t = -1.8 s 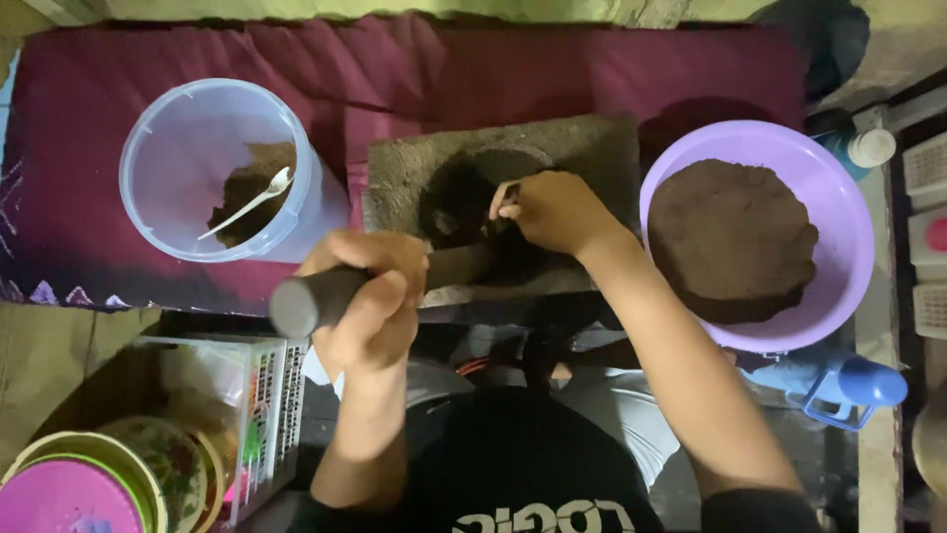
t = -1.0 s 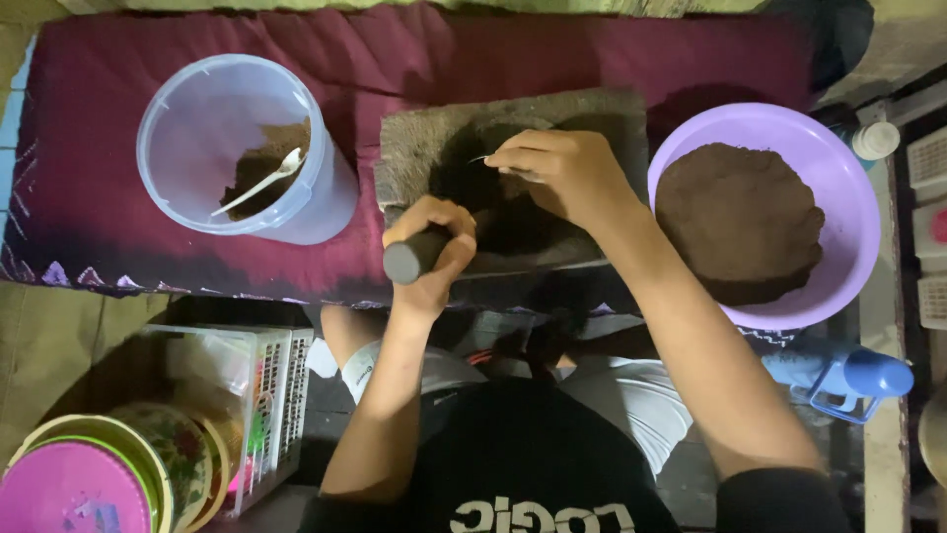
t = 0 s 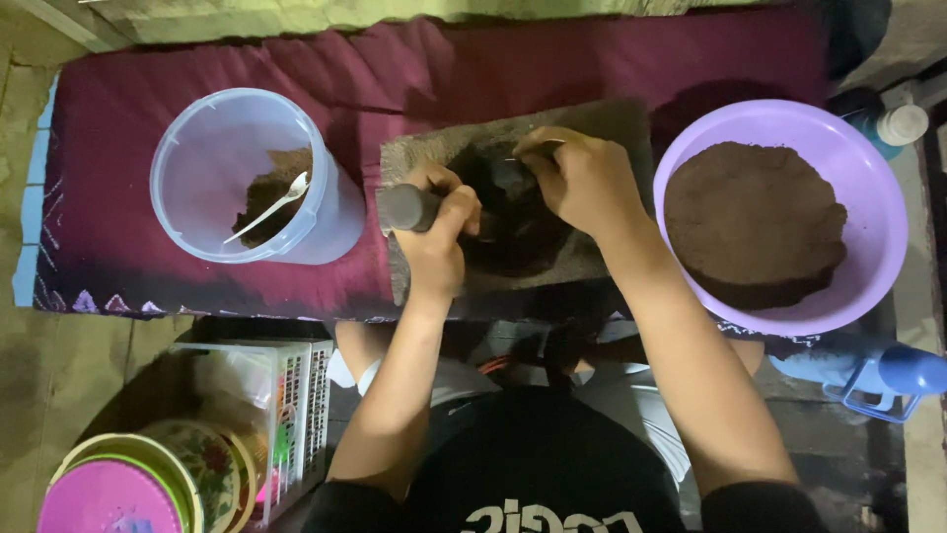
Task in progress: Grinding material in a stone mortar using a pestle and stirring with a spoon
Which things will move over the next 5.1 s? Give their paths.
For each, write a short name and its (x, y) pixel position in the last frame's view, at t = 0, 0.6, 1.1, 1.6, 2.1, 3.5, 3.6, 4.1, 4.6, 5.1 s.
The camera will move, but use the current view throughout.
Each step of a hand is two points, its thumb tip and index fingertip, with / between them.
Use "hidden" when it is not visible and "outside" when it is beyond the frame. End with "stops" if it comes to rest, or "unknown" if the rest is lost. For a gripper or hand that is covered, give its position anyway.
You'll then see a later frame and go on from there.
dark cylindrical pestle: (444, 215) (494, 287) (499, 287) (418, 260) (436, 265) (446, 273) (445, 274) (402, 261) (408, 253) (430, 249)
metal spoon: (530, 155) (527, 157) (522, 151) (509, 184) (536, 147) (544, 185) (535, 185) (529, 194) (546, 169) (545, 162)
left hand: (474, 188)/(462, 202) (528, 278)/(517, 285) (541, 295)/(529, 308) (445, 254)/(422, 267) (478, 243)/(463, 252) (474, 250)/(466, 264) (473, 251)/(465, 266) (422, 258)/(412, 258) (421, 236)/(414, 239) (459, 236)/(452, 237)
right hand: (523, 150)/(520, 144) (523, 149)/(516, 150) (512, 155)/(527, 166) (503, 192)/(527, 195) (518, 139)/(524, 142) (551, 182)/(530, 186) (545, 185)/(531, 191) (539, 185)/(534, 189) (545, 166)/(538, 166) (540, 167)/(545, 168)

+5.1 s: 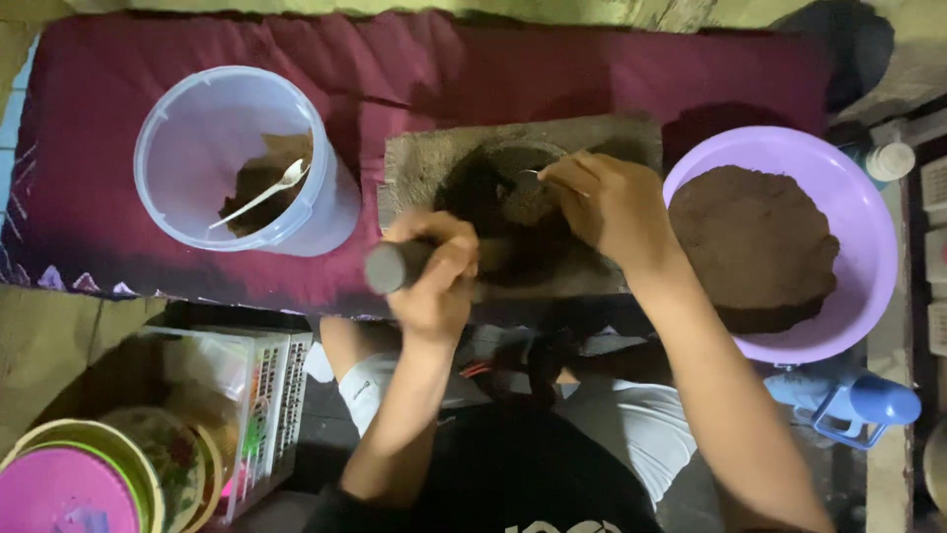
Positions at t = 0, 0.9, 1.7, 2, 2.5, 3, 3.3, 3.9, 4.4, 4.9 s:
dark cylindrical pestle: (435, 261) (462, 235) (466, 265) (450, 247) (457, 255) (455, 247) (453, 250) (420, 266) (419, 274) (429, 280)
metal spoon: (553, 178) (561, 177) (553, 191) (560, 187) (543, 198) (549, 175) (544, 180) (510, 191) (553, 186) (529, 210)
left hand: (466, 249)/(459, 250) (491, 216)/(477, 227) (524, 259)/(502, 270) (461, 235)/(451, 243) (497, 240)/(478, 252) (495, 241)/(485, 248) (493, 239)/(483, 247) (457, 251)/(446, 261) (454, 258)/(442, 268) (465, 263)/(447, 269)
right hand: (548, 182)/(553, 183) (554, 172)/(555, 177) (542, 196)/(546, 196) (557, 179)/(552, 175) (552, 195)/(536, 196) (550, 187)/(542, 183) (547, 184)/(545, 186) (506, 185)/(491, 194) (561, 185)/(533, 184) (543, 199)/(532, 202)

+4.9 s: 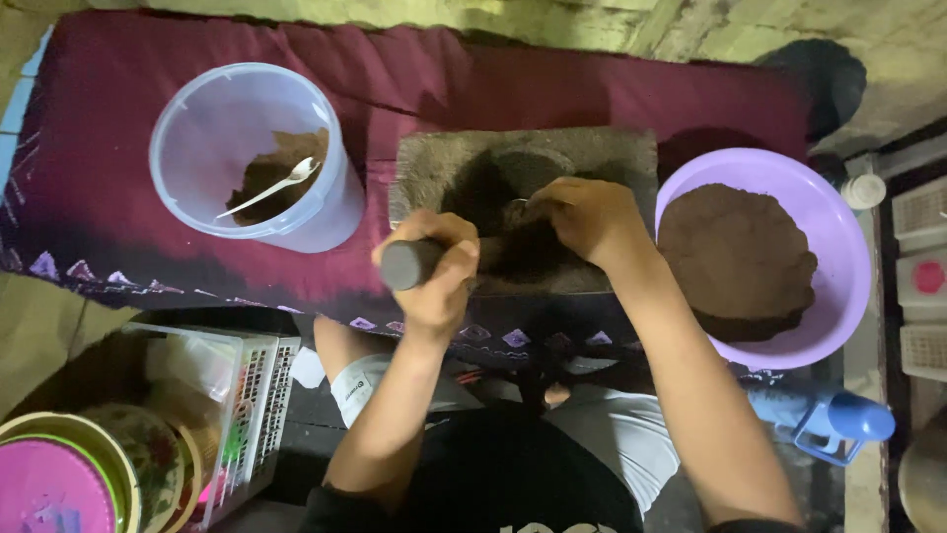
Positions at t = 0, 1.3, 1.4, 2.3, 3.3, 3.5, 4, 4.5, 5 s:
dark cylindrical pestle: (444, 258) (443, 252) (468, 236) (540, 170) (524, 191) (496, 184) (472, 174) (440, 197) (457, 209)
metal spoon: (534, 204) (551, 185) (549, 188) (565, 198) (562, 190) (562, 188) (563, 178) (567, 165) (591, 154)
left hand: (479, 242)/(462, 247) (496, 222)/(481, 220) (492, 218)/(473, 222) (586, 170)/(557, 184) (572, 189)/(559, 198) (537, 168)/(529, 177) (513, 145)/(504, 168) (467, 157)/(453, 168) (497, 182)/(480, 188)
right hand: (549, 195)/(537, 197) (559, 181)/(548, 190) (558, 181)/(545, 188) (557, 191)/(555, 188) (561, 195)/(546, 198) (559, 190)/(546, 186) (565, 171)/(547, 171) (568, 163)/(552, 156) (602, 150)/(590, 141)

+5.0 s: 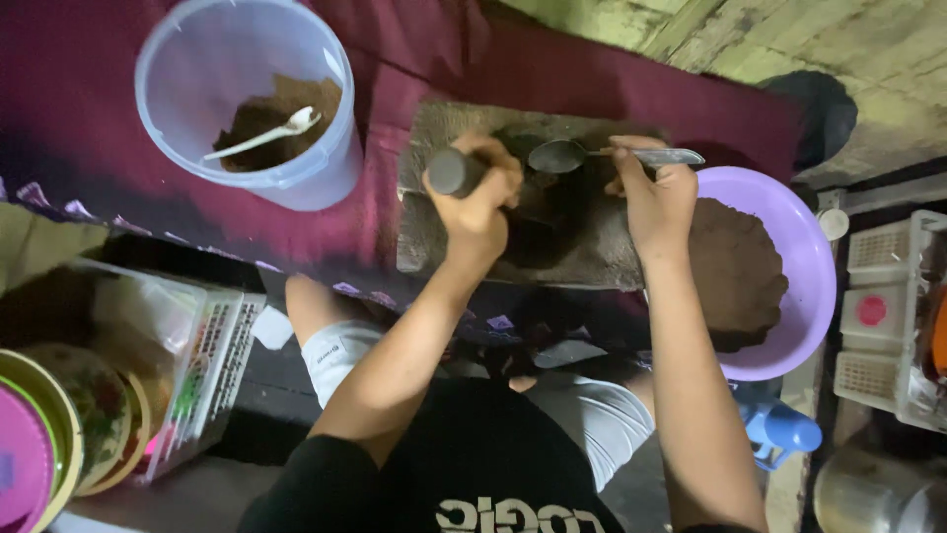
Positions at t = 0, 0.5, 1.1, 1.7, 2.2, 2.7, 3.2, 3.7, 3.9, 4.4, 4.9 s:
dark cylindrical pestle: (479, 190) (479, 193) (465, 217) (500, 216) (501, 211) (485, 214) (510, 210) (509, 214) (488, 200) (444, 206) (441, 216)
metal spoon: (610, 152) (604, 159) (604, 158) (591, 154) (573, 171) (594, 162) (594, 162) (603, 155) (579, 167) (571, 181) (568, 159)
left hand: (523, 168)/(506, 172) (523, 184)/(508, 192) (515, 218)/(503, 218) (549, 228)/(534, 229) (536, 211)/(527, 221) (535, 213)/(518, 216) (548, 211)/(541, 217) (547, 202)/(536, 212) (526, 199)/(517, 206) (488, 179)/(469, 179) (459, 192)/(443, 203)
right hand: (621, 151)/(610, 140) (612, 158)/(603, 147) (612, 156)/(599, 146) (587, 163)/(585, 165) (581, 178)/(567, 173) (589, 159)/(587, 158) (589, 166)/(585, 158) (598, 162)/(591, 155) (576, 175)/(575, 165) (564, 174)/(565, 172) (566, 157)/(550, 157)

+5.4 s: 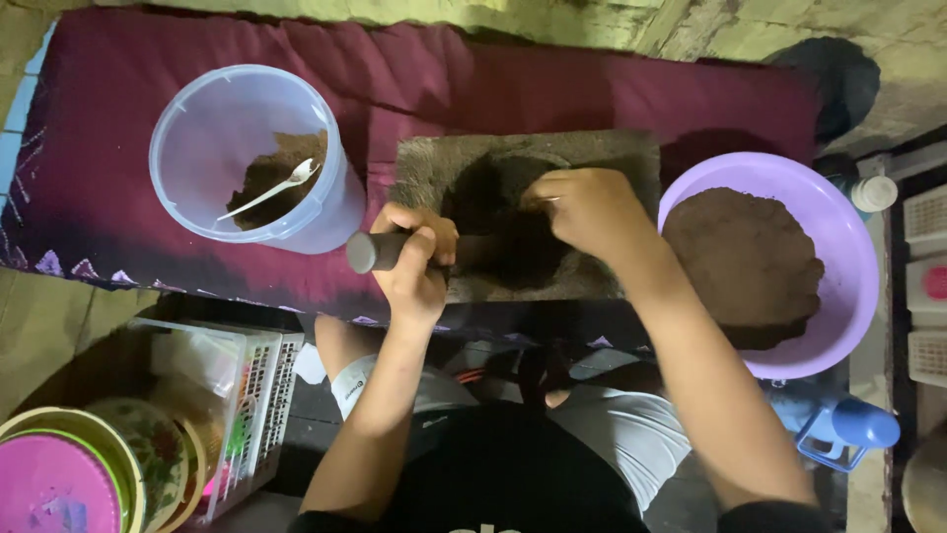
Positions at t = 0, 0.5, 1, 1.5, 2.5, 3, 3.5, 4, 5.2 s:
dark cylindrical pestle: (423, 250) (422, 249) (416, 247) (420, 250) (420, 250) (411, 246) (410, 244) (405, 249) (455, 242)
metal spoon: (543, 200) (542, 196) (524, 183) (553, 198) (530, 202) (538, 161) (543, 180) (540, 178) (542, 186)
left hand: (434, 229)/(424, 238) (433, 228)/(429, 237) (431, 226)/(430, 237) (432, 227)/(430, 239) (429, 223)/(414, 231) (429, 217)/(419, 229) (430, 216)/(428, 232) (429, 221)/(422, 233) (488, 217)/(473, 236)
right hand: (554, 199)/(535, 204) (548, 195)/(520, 196) (531, 186)/(506, 182) (562, 191)/(538, 195) (542, 199)/(524, 202) (553, 159)/(534, 156) (545, 186)/(528, 189) (550, 180)/(528, 178) (552, 184)/(541, 185)

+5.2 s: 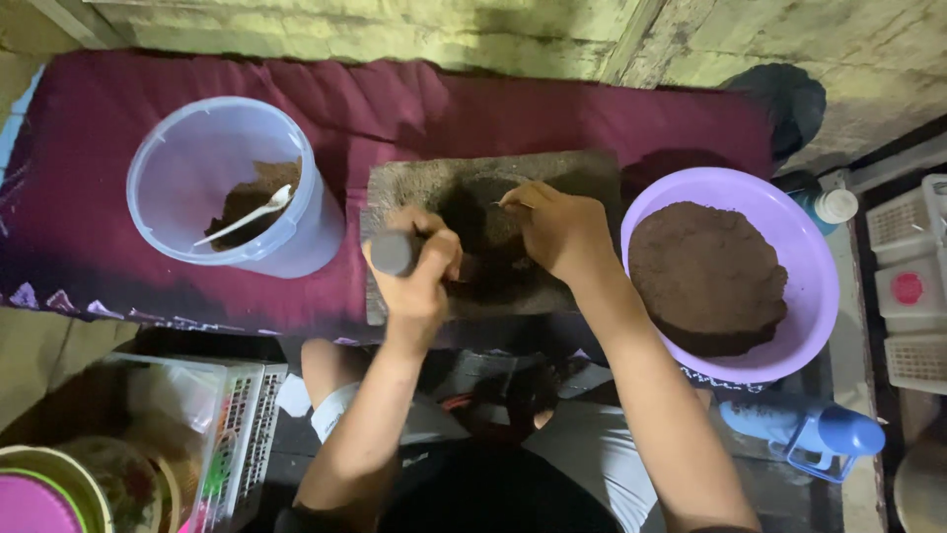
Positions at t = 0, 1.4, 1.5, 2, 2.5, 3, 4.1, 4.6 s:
dark cylindrical pestle: (422, 258) (410, 256) (421, 264) (436, 250) (401, 267) (437, 268) (422, 264) (421, 261)
left hand: (453, 232)/(440, 251) (435, 217)/(429, 237) (445, 233)/(445, 250) (463, 220)/(461, 243) (422, 240)/(415, 268) (465, 251)/(465, 269) (458, 247)/(450, 263) (452, 242)/(447, 256)

